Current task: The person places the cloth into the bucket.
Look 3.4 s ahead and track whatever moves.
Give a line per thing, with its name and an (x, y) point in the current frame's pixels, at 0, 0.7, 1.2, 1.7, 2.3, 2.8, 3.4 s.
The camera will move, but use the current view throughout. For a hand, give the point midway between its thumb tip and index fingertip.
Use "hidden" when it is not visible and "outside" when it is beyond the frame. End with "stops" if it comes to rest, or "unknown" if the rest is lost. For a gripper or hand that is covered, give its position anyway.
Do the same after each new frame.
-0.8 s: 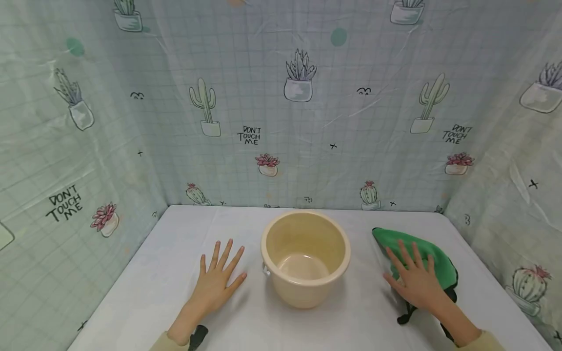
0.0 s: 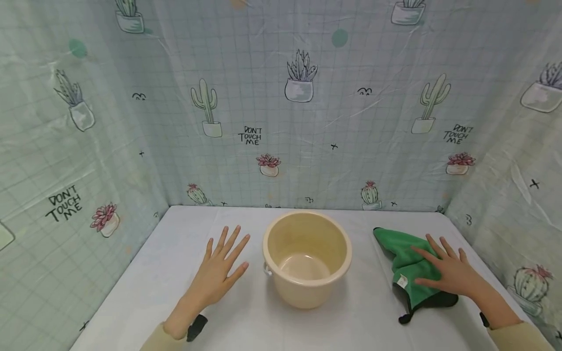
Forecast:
green cloth with black trim: (418, 263) (418, 263) (417, 270) (413, 275) (406, 239) (372, 200) (321, 224)
left hand: (247, 251) (274, 258) (276, 259) (276, 259) (275, 259) (270, 261) unknown
right hand: (412, 264) (400, 266) (397, 276) (397, 279) (397, 241) (365, 207) (309, 233)

